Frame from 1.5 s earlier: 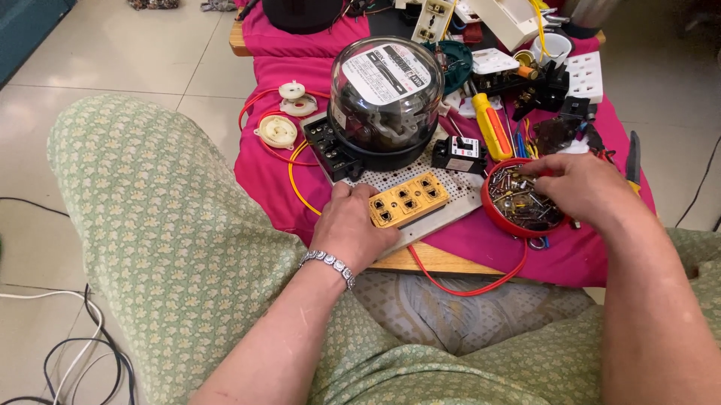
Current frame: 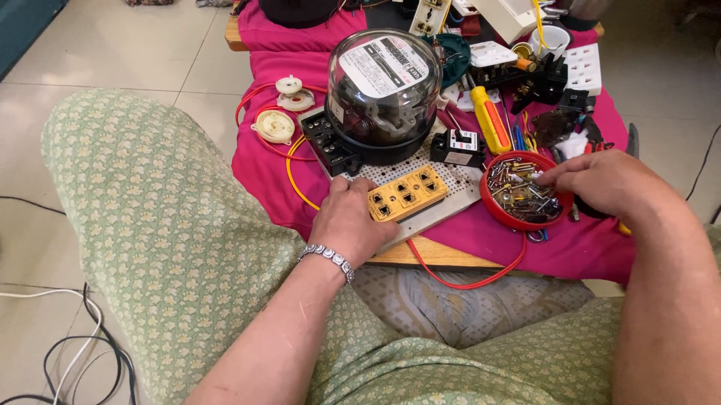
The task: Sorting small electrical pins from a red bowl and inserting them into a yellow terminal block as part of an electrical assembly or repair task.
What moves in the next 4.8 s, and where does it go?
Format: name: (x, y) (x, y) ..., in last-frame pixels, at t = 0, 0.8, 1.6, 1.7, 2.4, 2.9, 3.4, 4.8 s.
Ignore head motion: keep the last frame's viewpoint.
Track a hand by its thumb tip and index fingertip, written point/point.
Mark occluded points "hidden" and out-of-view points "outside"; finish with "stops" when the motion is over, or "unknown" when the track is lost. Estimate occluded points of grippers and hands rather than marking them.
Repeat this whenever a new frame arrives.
right hand: (565, 185)/(546, 185) (566, 182)/(551, 186) (571, 185)/(551, 189) (558, 188)/(545, 187) (561, 189)/(538, 188) (567, 192)/(542, 189) (561, 192)/(543, 190) (572, 191)/(567, 190)

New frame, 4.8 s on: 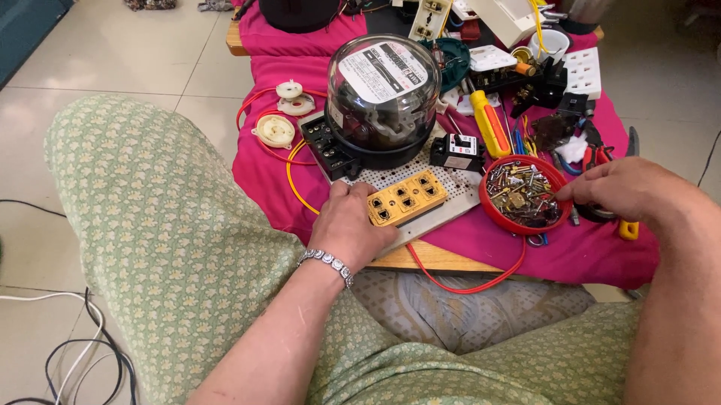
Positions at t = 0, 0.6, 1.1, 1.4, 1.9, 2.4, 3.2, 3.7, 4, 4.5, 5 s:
right hand: (571, 195)/(567, 193) (569, 194)/(560, 195) (561, 195)/(543, 196) (560, 194)/(540, 194) (563, 192)/(543, 193) (556, 186)/(536, 184) (547, 186)/(527, 179) (534, 183)/(513, 172) (535, 183)/(516, 179) (545, 180)/(524, 168) (545, 182)/(527, 174)

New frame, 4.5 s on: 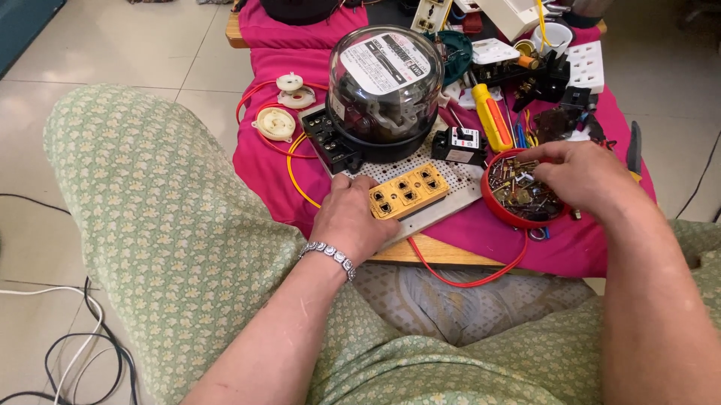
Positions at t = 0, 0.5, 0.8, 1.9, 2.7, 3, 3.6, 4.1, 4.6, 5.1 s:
right hand: (547, 172)/(527, 161) (547, 175)/(529, 167) (554, 174)/(533, 170) (567, 174)/(550, 171) (564, 174)/(549, 173) (555, 172)/(541, 168) (542, 172)/(524, 166) (564, 148)/(560, 146) (565, 168)/(570, 171) (547, 168)/(552, 177)

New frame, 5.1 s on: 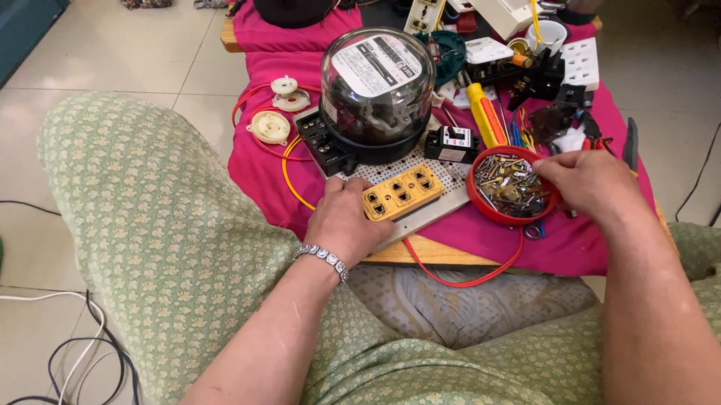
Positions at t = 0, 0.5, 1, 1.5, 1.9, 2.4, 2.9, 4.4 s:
right hand: (542, 168)/(548, 176) (493, 193)/(513, 172) (515, 190)/(506, 185) (496, 189)/(506, 186) (515, 176)/(518, 177) (521, 173)/(521, 179) (509, 173)/(507, 171) (552, 197)/(534, 202)

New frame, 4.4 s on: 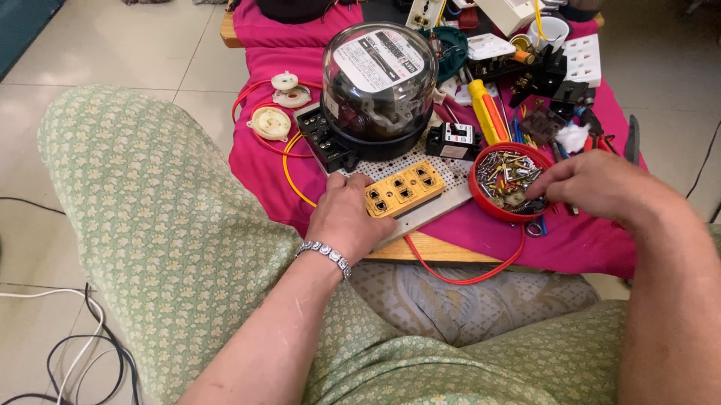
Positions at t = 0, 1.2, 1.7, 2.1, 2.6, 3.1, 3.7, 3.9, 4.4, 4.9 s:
right hand: (553, 195)/(535, 200) (577, 186)/(538, 187) (593, 181)/(554, 189) (580, 181)/(554, 187) (559, 184)/(525, 195) (547, 193)/(525, 195) (557, 193)/(535, 204) (540, 198)/(526, 198) (528, 211)/(516, 207) (532, 190)/(532, 185)

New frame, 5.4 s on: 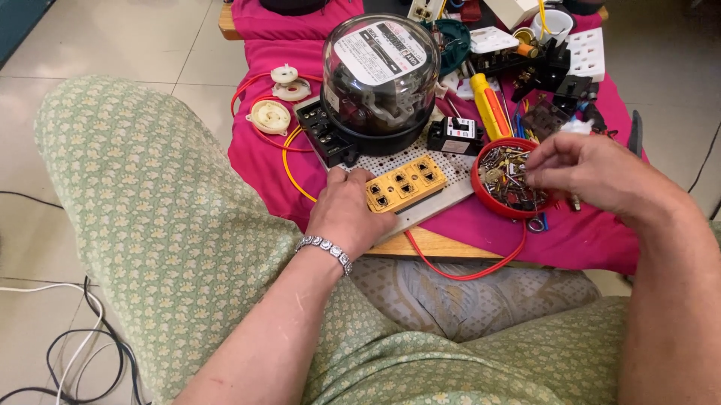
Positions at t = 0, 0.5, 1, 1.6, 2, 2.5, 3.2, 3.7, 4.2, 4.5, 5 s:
red bowl of screws and pins: (516, 178) (516, 178) (517, 178) (510, 165) (461, 166) (440, 149) (446, 153) stops
left hand: (384, 222)/(365, 181) (385, 220)/(368, 181) (406, 227)/(370, 172) (497, 216)/(484, 208) (456, 203)/(456, 189) (435, 188)/(439, 175) (441, 194)/(443, 174) stops
right hand: (534, 183)/(530, 176) (558, 190)/(538, 183) (558, 174)/(555, 174) (564, 162)/(557, 166) (519, 150)/(506, 141) (489, 154)/(468, 149) (473, 164)/(475, 161) (489, 171)/(470, 172) (520, 148)/(484, 142) (530, 144)/(499, 142) (526, 148)/(489, 144)

